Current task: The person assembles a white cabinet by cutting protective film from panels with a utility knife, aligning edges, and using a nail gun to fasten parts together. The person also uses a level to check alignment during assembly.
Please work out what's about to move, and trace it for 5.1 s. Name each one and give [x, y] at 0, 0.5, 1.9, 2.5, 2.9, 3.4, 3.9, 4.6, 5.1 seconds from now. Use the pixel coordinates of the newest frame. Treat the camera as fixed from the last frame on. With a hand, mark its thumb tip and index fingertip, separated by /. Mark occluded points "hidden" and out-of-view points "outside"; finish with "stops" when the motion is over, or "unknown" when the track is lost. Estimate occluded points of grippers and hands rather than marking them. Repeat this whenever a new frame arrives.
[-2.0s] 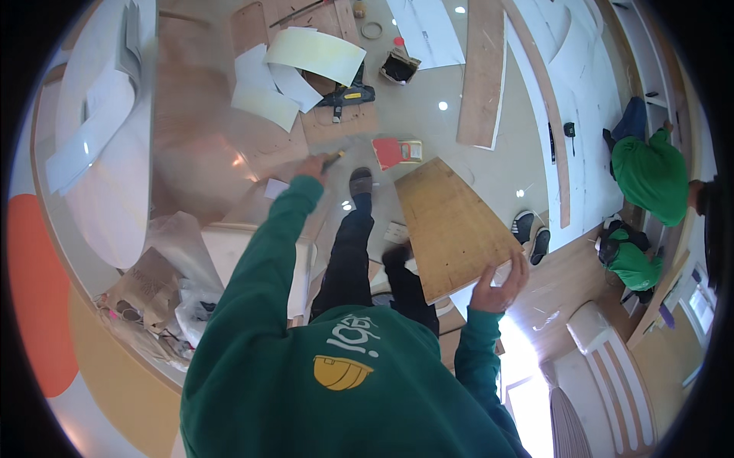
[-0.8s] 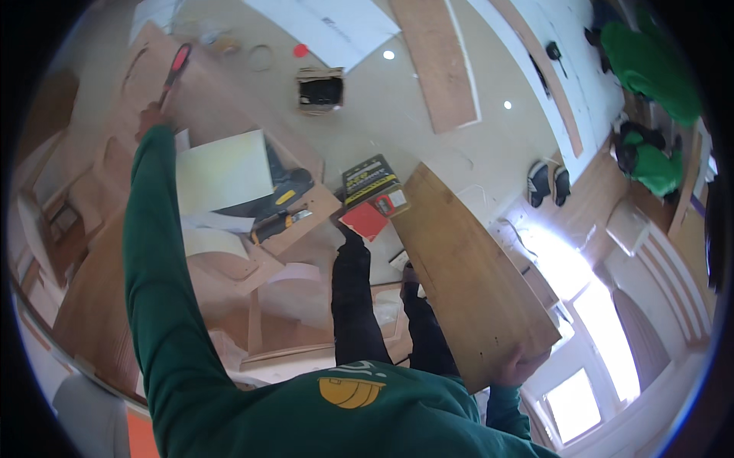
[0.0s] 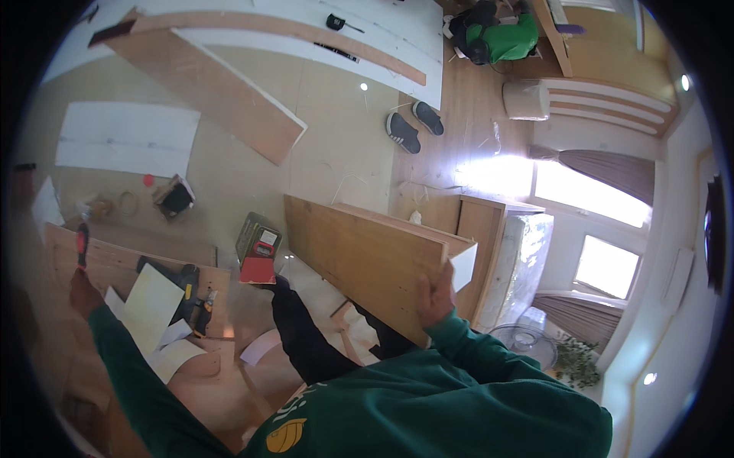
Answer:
wooden drawer with white laminate sides: [373, 266] [482, 286] [409, 264] [411, 263] [413, 260] [401, 260] [404, 260] [410, 262] [400, 264]
metal file with red and black handle: [81, 261] [619, 366] [683, 314] [661, 304] [637, 301] [662, 311] [640, 312] [615, 289] [631, 284]
left hand: [82, 274]/[79, 267] [421, 375]/[430, 359] [395, 285]/[388, 286] [407, 289]/[397, 290] [413, 290]/[402, 290] [406, 286]/[394, 287] [414, 290]/[402, 291] [418, 289]/[404, 288] [408, 289]/[394, 292]
right hand: [422, 280]/[440, 258] [460, 355]/[447, 321] [445, 306]/[428, 283] [443, 295]/[428, 280] [431, 274]/[418, 261] [440, 282]/[424, 267] [432, 273]/[416, 265] [447, 261]/[431, 252] [460, 274]/[442, 265]

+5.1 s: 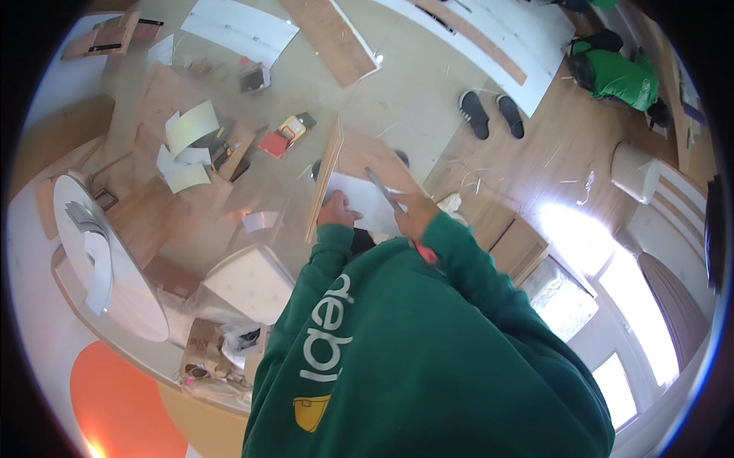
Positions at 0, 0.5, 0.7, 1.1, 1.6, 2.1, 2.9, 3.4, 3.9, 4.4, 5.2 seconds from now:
metal file with red and black handle: [399, 214] [414, 220] [425, 229] [442, 225] [432, 214] [478, 220] [424, 221] [438, 218] [439, 209] [407, 203] [397, 174]
left hand: [360, 210]/[343, 200] [361, 217]/[344, 207] [359, 214]/[343, 204] [358, 214]/[341, 204] [361, 215]/[344, 206] [385, 216]/[379, 202] [365, 181]/[338, 175] [368, 182]/[341, 175] [367, 177]/[342, 171] [368, 183]/[344, 176] [360, 182]/[345, 160]
right hand: [397, 214]/[391, 199] [412, 219]/[408, 206] [425, 220]/[419, 205] [435, 221]/[430, 209] [427, 214]/[423, 201] [472, 217]/[476, 197] [432, 235]/[424, 214] [441, 216]/[437, 195] [442, 213]/[436, 196] [412, 204]/[404, 185] [387, 174]/[390, 169]

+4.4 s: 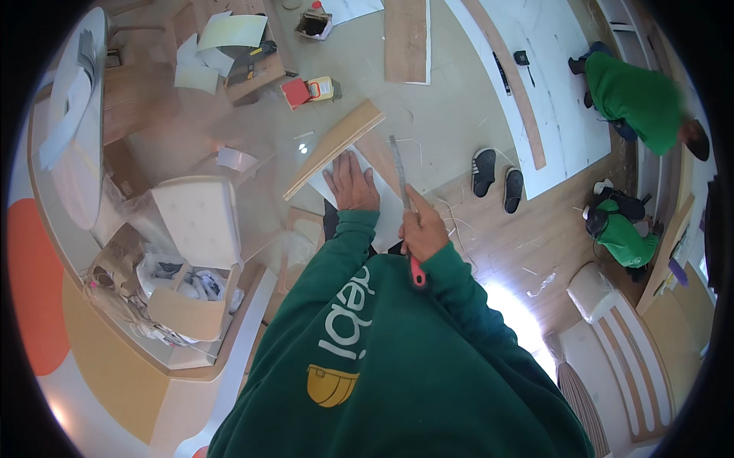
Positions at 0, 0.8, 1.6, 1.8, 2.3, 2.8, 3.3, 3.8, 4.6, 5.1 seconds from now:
wooden drawer with white laminate sides: [353, 169] [356, 161] [359, 167] [370, 160] [370, 160] [370, 160] [370, 160] [351, 169] [360, 173] [358, 183]
metal file with red and black handle: [406, 210] [405, 178] [422, 182] [254, 144] [196, 142] [209, 106] stops
yellow and black utility knife: [241, 77] [241, 77] [241, 77] [241, 77] [241, 77] [235, 84] [229, 89] [419, 211] [355, 187] [335, 186]
left hand: [368, 173]/[350, 153] [361, 168]/[359, 139] [368, 179]/[364, 146] [265, 136]/[285, 134] [200, 137]/[201, 140] [204, 136]/[201, 138] [237, 142]/[236, 131] [340, 161]/[363, 137] [335, 110]/[336, 95] [314, 143]/[323, 151]
right hand: [407, 214]/[406, 192] [394, 173]/[397, 171] [409, 195]/[416, 184] [259, 167]/[269, 143] [250, 104]/[251, 101] [239, 91]/[238, 86] [232, 116]/[232, 90] [412, 214]/[415, 204] [361, 180]/[364, 171] [344, 182]/[345, 179]

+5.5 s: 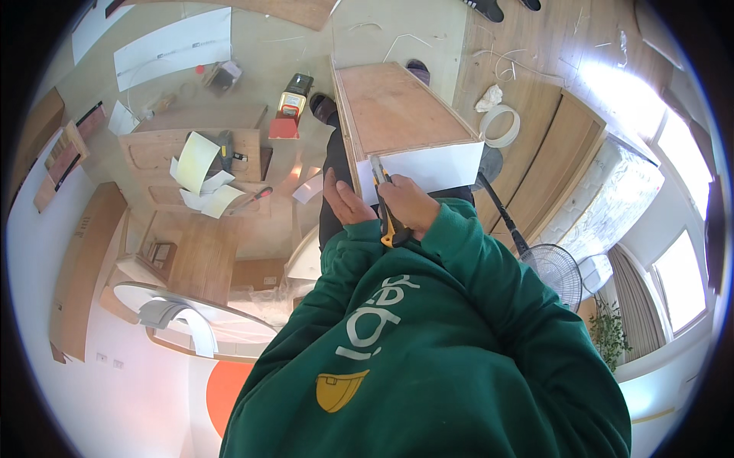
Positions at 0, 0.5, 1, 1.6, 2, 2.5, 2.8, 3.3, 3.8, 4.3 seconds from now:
left hand: [336, 185]/[333, 171] [338, 185]/[352, 170] [337, 186]/[327, 171] [337, 186]/[330, 171] [337, 187]/[326, 174] [339, 188]/[328, 173] [340, 186]/[330, 172] [338, 186]/[333, 169] [337, 186]/[342, 172] [333, 187]/[340, 171]
right hand: [381, 186]/[380, 196] [367, 189]/[370, 190] [369, 196]/[369, 197] [379, 190]/[379, 201] [375, 188]/[376, 199] [376, 199]/[380, 203] [368, 198]/[375, 200] [370, 189]/[372, 198] [370, 192]/[372, 203] [376, 180]/[377, 192]

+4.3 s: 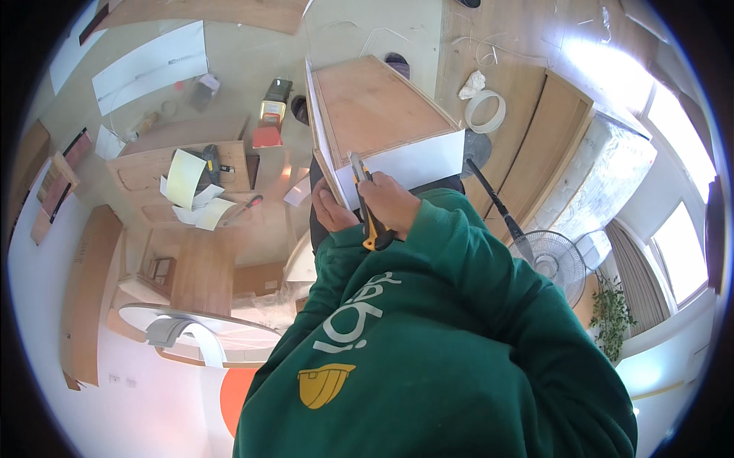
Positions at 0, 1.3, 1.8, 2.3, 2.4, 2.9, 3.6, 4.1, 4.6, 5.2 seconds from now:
wooden drawer with white laminate sides: [382, 126] [384, 158] [382, 160] [390, 166] stops
yellow and black utility knife: [366, 204] [541, 142] [376, 125] [344, 140] [345, 138] [441, 109] [442, 114] [458, 108] [354, 127] [344, 141]
left hand: [320, 193]/[327, 177] [448, 155]/[448, 140] [384, 152]/[362, 162] [380, 162]/[366, 170] [380, 163]/[368, 170] [380, 160]/[367, 168] [378, 161]/[367, 168] [378, 163]/[365, 170] [381, 156]/[368, 163] [377, 161]/[365, 168]
right hand: [362, 185]/[364, 196] [524, 122]/[518, 114] [367, 142]/[358, 142] [339, 158]/[332, 160] [339, 158]/[332, 158] [442, 124]/[435, 132] [440, 127]/[436, 135] [458, 121]/[452, 128] [355, 143]/[348, 142] [340, 159]/[335, 156]

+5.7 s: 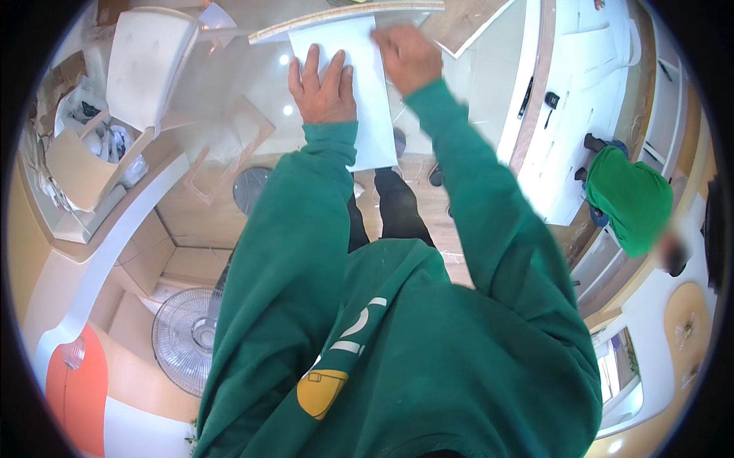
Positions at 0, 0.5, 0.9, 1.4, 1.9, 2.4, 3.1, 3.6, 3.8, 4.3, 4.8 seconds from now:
wooden drawer with white laminate sides: [344, 80] [341, 82] [341, 81] [346, 80] [349, 80] [349, 82] [358, 69] [357, 68] [362, 75] [353, 74] [367, 81]
yellow and black utility knife: [401, 48] [415, 139] [402, 88] [396, 33] [406, 49] [449, 225] [396, 268] [378, 197] [393, 166] [354, 193] [376, 170]
left hand: [348, 75]/[343, 59] [344, 75]/[339, 58] [345, 75]/[337, 60] [348, 68]/[334, 50] [344, 66]/[331, 49] [338, 67]/[334, 47] [379, 148]/[379, 140] [375, 105]/[386, 95] [366, 116]/[384, 107] [373, 140]/[384, 127] [330, 90]/[376, 83]
right hand: [380, 42]/[376, 36] [393, 136]/[389, 129] [382, 88]/[379, 81] [373, 30]/[371, 22] [372, 39]/[369, 33] [457, 204]/[455, 200] [432, 253]/[429, 242] [381, 181]/[381, 176] [393, 148]/[400, 145] [390, 177]/[386, 174] [393, 154]/[396, 153]

